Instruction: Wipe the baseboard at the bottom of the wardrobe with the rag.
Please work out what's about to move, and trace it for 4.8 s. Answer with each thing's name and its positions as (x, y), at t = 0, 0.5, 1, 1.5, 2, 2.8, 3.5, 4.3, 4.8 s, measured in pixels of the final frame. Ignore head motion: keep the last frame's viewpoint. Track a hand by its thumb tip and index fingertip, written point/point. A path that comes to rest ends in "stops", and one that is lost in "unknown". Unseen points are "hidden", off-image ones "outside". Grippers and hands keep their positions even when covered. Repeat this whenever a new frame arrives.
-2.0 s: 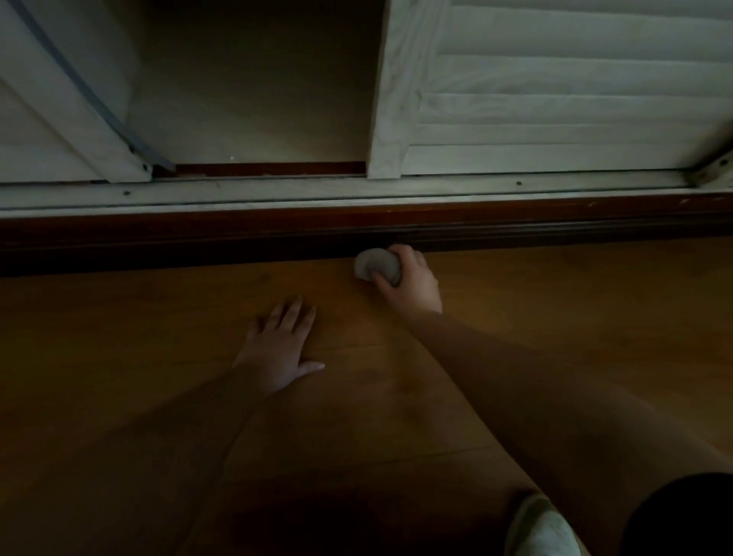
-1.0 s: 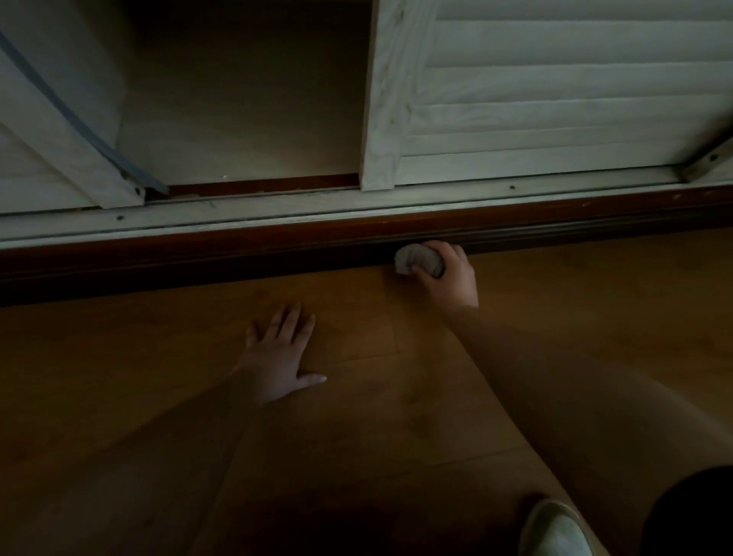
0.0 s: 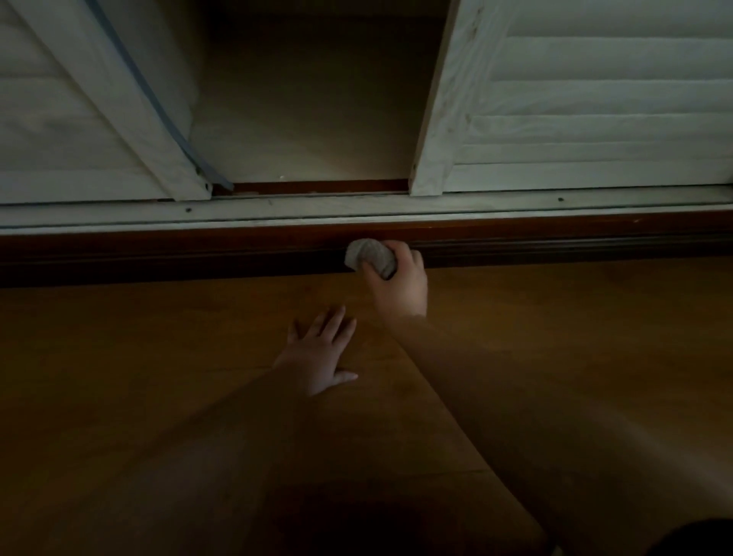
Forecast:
gray rag: (371, 256) (416, 248) (528, 244) (499, 274) (419, 279) (573, 267) (493, 269) (576, 257) (538, 292)
left hand: (358, 374)/(354, 317) (365, 367)/(359, 312) (390, 355)/(384, 307) (391, 361)/(387, 313) (393, 374)/(388, 316) (395, 372)/(392, 312) (404, 364)/(404, 308) (416, 365)/(422, 313) (394, 353)/(407, 306)
right hand: (367, 264)/(381, 243) (413, 255)/(428, 236) (524, 252)/(538, 234) (492, 285)/(509, 269) (415, 287)/(432, 270) (571, 277)/(594, 264) (488, 278)/(506, 258) (572, 268)/(591, 248) (524, 298)/(555, 287)

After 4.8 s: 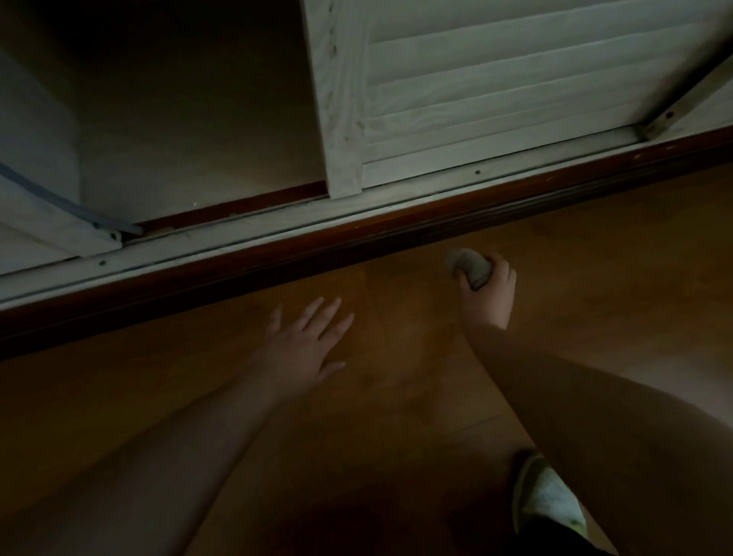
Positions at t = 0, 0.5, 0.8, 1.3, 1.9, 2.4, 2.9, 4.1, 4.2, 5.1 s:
gray rag: (470, 266) (599, 294) hidden hidden hidden hidden hidden outside outside (481, 235)
left hand: (343, 359)/(349, 310) (261, 408)/(287, 234) unknown
right hand: (458, 275)/(484, 258) (569, 307)/(614, 253) unknown

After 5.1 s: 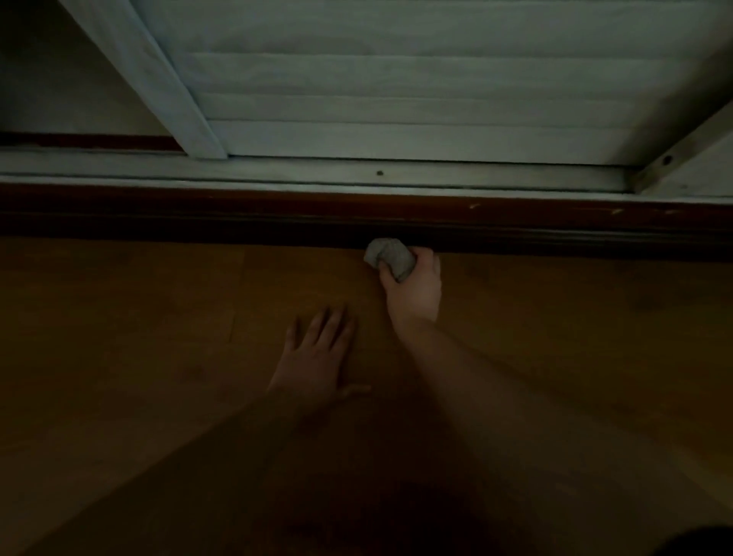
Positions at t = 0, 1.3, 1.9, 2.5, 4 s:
gray rag: (391, 256) (439, 269) (390, 245) (535, 251) (496, 242)
left hand: (371, 383)/(352, 313) (362, 381)/(372, 314) (358, 377)/(360, 317) (386, 368)/(390, 310) (383, 359)/(383, 298)
right hand: (384, 262)/(406, 248) (430, 281)/(451, 259) (385, 253)/(404, 239) (527, 261)/(548, 241) (486, 251)/(509, 232)

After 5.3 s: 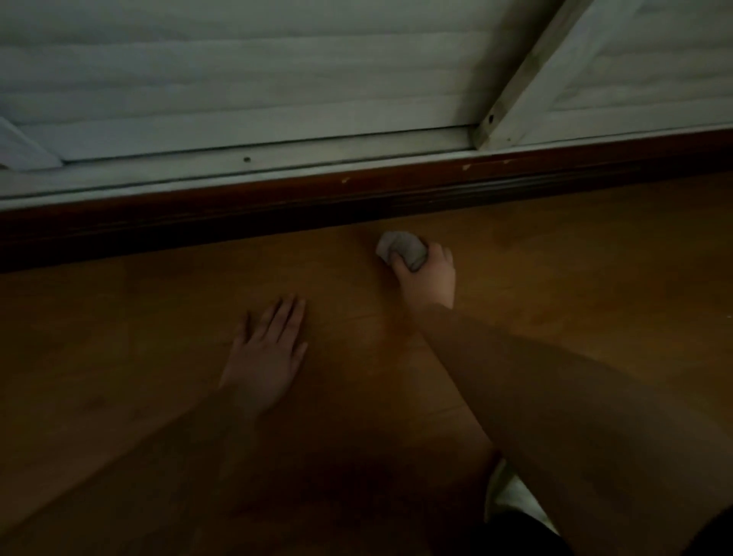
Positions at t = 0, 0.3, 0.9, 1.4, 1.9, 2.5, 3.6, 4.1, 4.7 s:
gray rag: (402, 249) (442, 257) outside outside outside (507, 228) (505, 205) (619, 188) (583, 202)
left hand: (306, 336)/(298, 295) (338, 342)/(324, 287) unknown
right hand: (395, 254)/(419, 242) (431, 265)/(458, 242) outside outside outside (504, 234)/(508, 213) (505, 210)/(513, 199) (623, 195)/(632, 180) (584, 208)/(593, 193)

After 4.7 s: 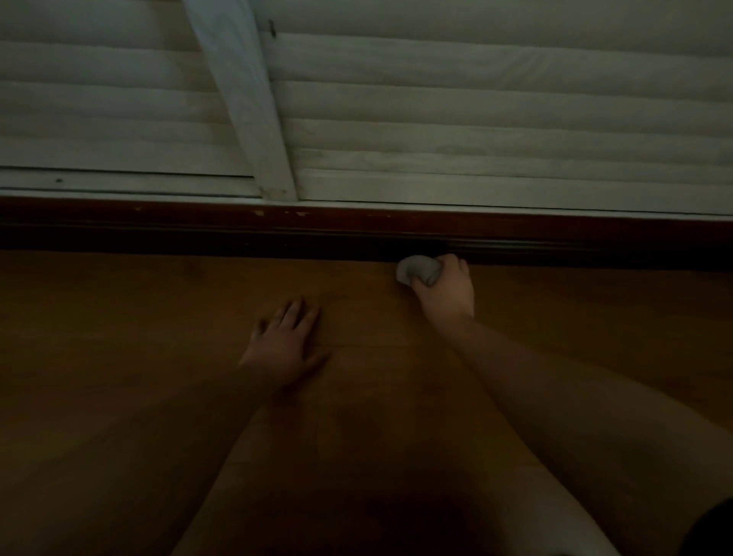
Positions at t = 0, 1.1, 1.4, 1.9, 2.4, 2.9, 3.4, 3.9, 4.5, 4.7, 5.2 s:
gray rag: (418, 271) (261, 253) (293, 249) (427, 253) (476, 265) (328, 240) (255, 228) (312, 234) (450, 241) (488, 241) (519, 257)
left hand: (330, 348)/(316, 301) (267, 397)/(259, 342) (278, 387)/(267, 337) (341, 372)/(340, 317) (362, 363)/(364, 306) (312, 352)/(302, 300) (260, 362)/(241, 313) (290, 361)/(274, 308) (359, 355)/(354, 299) (369, 353)/(363, 298) (369, 365)/(374, 310)
right hand: (414, 276)/(433, 264) (257, 257)/(276, 250) (288, 253)/(306, 246) (423, 258)/(440, 247) (469, 271)/(493, 264) (319, 249)/(341, 236) (248, 231)/(275, 225) (307, 237)/(325, 233) (447, 244)/(462, 228) (486, 244)/(501, 231) (515, 261)/(534, 251)

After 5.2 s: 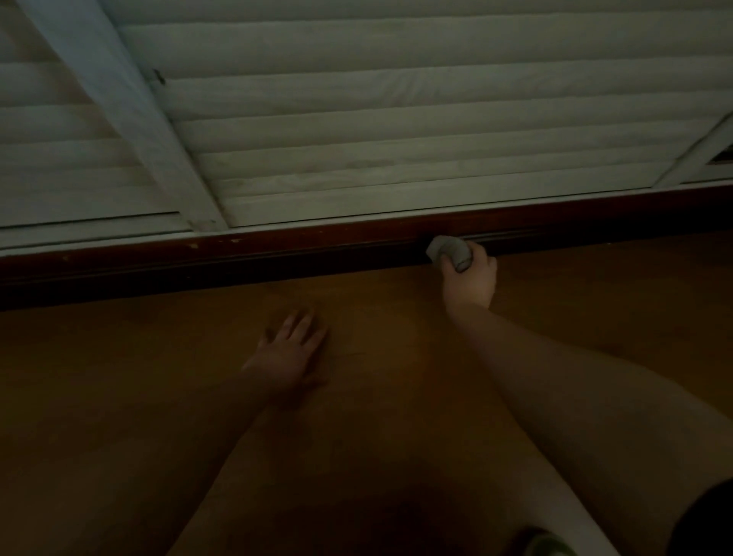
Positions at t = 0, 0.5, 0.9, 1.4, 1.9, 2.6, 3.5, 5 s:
gray rag: (450, 252) (415, 283) (479, 249) outside outside (719, 189) (436, 266) (516, 256)
left hand: (326, 377)/(325, 323) (330, 358)/(331, 306) (315, 379)/(324, 302) (702, 190)/(436, 170) (622, 463)/(467, 324) (591, 396)/(520, 309) (473, 423)/(437, 334) (484, 379)/(449, 310)
right hand: (446, 257)/(463, 245) (409, 291)/(425, 270) (470, 249)/(495, 227) outside outside (714, 193)/(714, 164) (433, 273)/(445, 261) (515, 264)/(525, 252)

